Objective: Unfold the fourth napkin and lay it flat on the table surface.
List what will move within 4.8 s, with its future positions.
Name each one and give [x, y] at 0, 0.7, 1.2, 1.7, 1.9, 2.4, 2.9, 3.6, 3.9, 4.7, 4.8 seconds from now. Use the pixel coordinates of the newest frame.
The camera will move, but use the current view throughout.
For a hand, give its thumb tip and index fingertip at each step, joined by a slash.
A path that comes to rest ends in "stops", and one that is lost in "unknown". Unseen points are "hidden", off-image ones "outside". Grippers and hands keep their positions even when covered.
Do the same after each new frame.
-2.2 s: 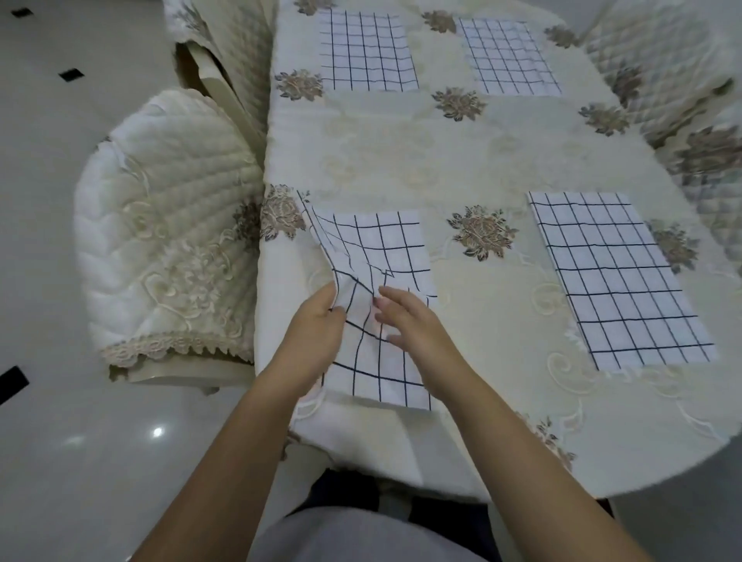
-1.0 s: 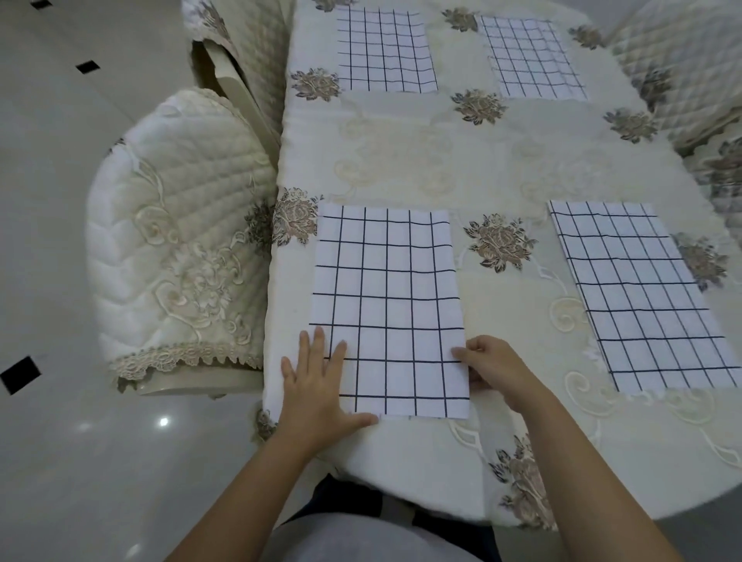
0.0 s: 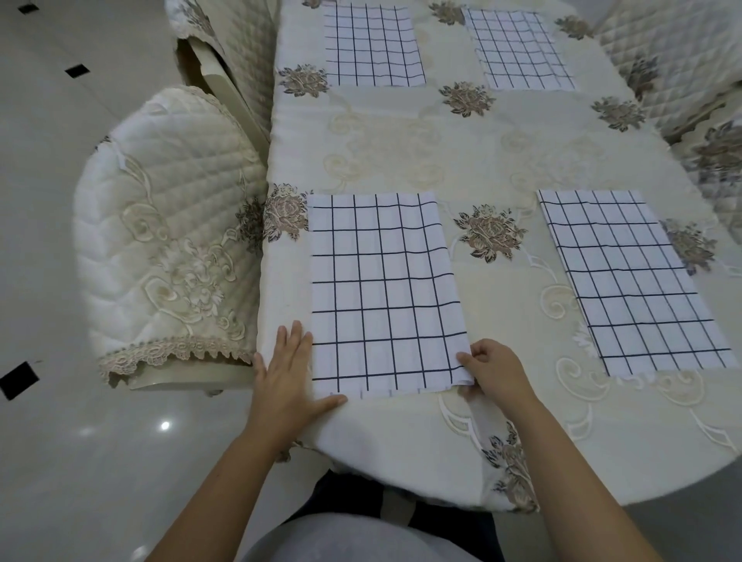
white grid-patterned napkin: [384, 291] [386, 244] [395, 232] [381, 296] [364, 274] [365, 270] [397, 270] stops
left hand: [346, 394]/[305, 324] [359, 298]/[367, 308] [268, 116]/[286, 100] [364, 339]/[341, 292] [359, 382]/[321, 324] [318, 353]/[304, 322] [362, 372]/[331, 316] [363, 362]/[343, 318] [362, 362]/[346, 323] [389, 396]/[372, 345] [382, 385]/[381, 338]
right hand: [458, 354]/[466, 363] [468, 265]/[457, 240] [459, 251]/[460, 260] [450, 261]/[443, 268] [455, 276]/[474, 270] [392, 350]/[391, 349] [468, 330]/[470, 322] [482, 324]/[479, 326] [480, 326]/[478, 328] [453, 328]/[444, 322] [452, 326]/[443, 320]

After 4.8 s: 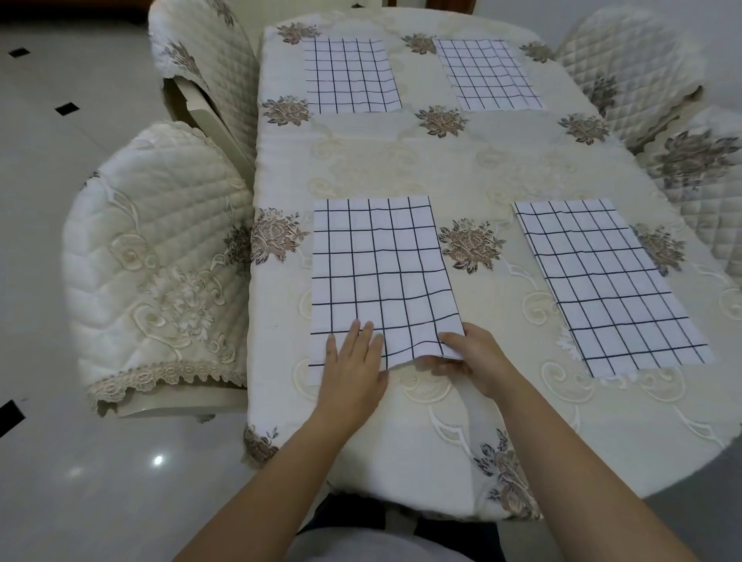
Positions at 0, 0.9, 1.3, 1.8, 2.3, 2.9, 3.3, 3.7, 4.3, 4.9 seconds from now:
left hand: [373, 400]/[370, 353] [304, 427]/[335, 369] [321, 392]/[341, 360] [371, 366]/[373, 356] [363, 359]/[348, 334] [367, 330]/[365, 313] [336, 319]/[324, 303] [366, 274]/[359, 251] [325, 248]/[311, 242] [317, 221]/[306, 207]
right hand: [436, 337]/[428, 331] [453, 350]/[459, 362] [453, 349]/[461, 364] [426, 341]/[423, 337] [425, 346]/[432, 313] [386, 321]/[382, 299] [453, 302]/[452, 276] [380, 278]/[379, 264] [419, 238]/[414, 229] [425, 220]/[425, 199]

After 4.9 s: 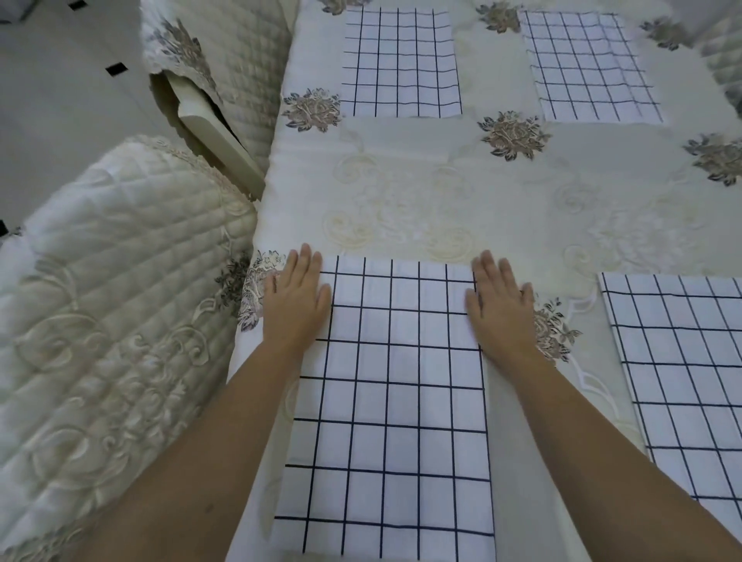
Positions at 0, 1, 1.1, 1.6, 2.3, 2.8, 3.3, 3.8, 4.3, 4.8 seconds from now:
left hand: [325, 282]/[317, 251] [326, 312]/[295, 266] [326, 311]/[294, 266] [379, 362]/[374, 329] [386, 304]/[378, 281] [332, 289]/[319, 255] [375, 381]/[372, 345] [356, 420]/[355, 383] [303, 440]/[305, 383] [390, 493]/[395, 448]
right hand: [469, 288]/[475, 255] [470, 290]/[488, 308] [477, 286]/[484, 299] [396, 366]/[400, 333] [395, 317]/[391, 285] [464, 295]/[476, 262] [416, 380]/[417, 346] [461, 406]/[464, 370] [498, 479]/[508, 424] [480, 489]/[480, 440]

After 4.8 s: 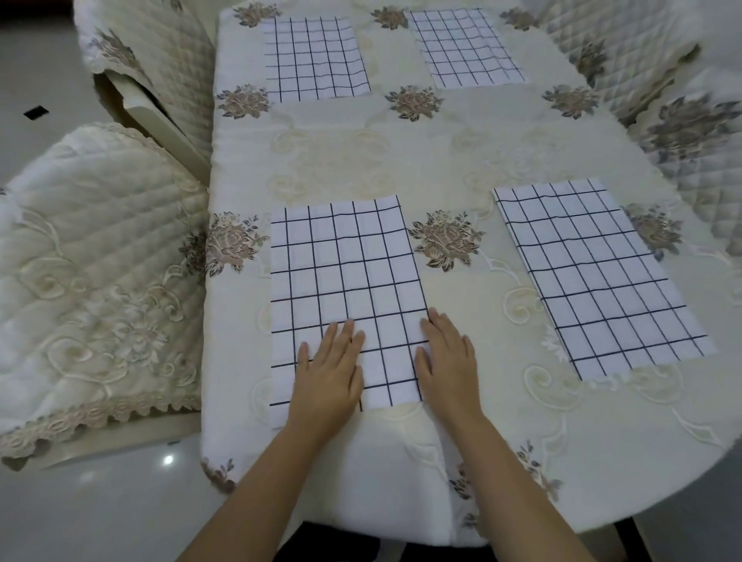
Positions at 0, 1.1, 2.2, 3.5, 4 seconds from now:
left hand: [355, 372]/[357, 346] [550, 288]/[526, 278] [531, 279]/[539, 276] [541, 284]/[533, 271] [550, 303]/[521, 279]
right hand: [422, 347]/[421, 321] [664, 276]/[665, 272] [646, 277]/[653, 280] [645, 261]/[636, 258] [616, 291]/[603, 267]

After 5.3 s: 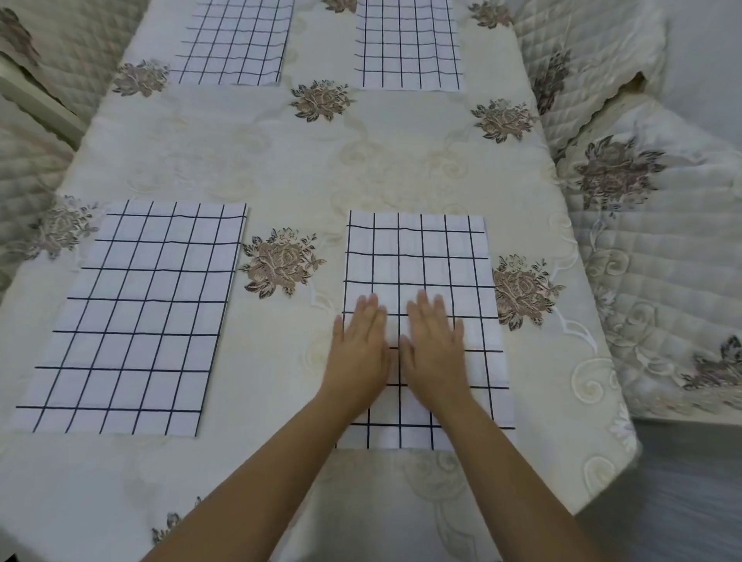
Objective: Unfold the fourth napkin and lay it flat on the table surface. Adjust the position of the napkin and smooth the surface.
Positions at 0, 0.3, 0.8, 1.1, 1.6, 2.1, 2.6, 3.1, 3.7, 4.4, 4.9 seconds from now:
left hand: [382, 346]/[377, 319] [361, 308]/[351, 273] [380, 270]/[376, 238] [371, 249]/[361, 219] [328, 274]/[320, 246] [341, 414]/[310, 359] [347, 445]/[316, 388] [238, 468]/[262, 437] outside outside outside
right hand: [404, 333]/[407, 307] [435, 312]/[440, 284] [409, 265]/[413, 250] [402, 255]/[407, 231] [489, 252]/[505, 229] [488, 424]/[519, 362] [468, 464]/[519, 383] [405, 464]/[428, 440] [5, 452]/outside outside outside

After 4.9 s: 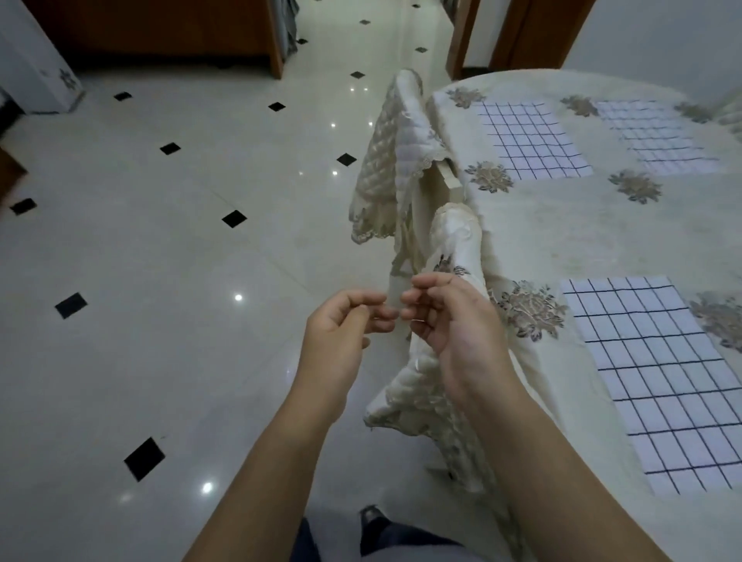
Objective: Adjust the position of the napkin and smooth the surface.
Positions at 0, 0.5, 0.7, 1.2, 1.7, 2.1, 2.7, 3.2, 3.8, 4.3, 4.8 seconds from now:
left hand: [365, 309]/[389, 297] [184, 174]/[194, 163] [216, 151]/[224, 142] [304, 46]/[313, 39] [366, 4]/outside outside [524, 2]/outside [567, 22]/[568, 15] [561, 86]/[562, 88] [555, 119]/[557, 104] [529, 123]/[543, 131]
right hand: [426, 295]/[414, 282] [238, 162]/[214, 146] [273, 141]/[252, 126] [337, 35]/[325, 20] outside outside [524, 11]/outside [541, 31]/[552, 21] [512, 78]/[518, 74] [488, 122]/[480, 118] [533, 112]/[536, 129]

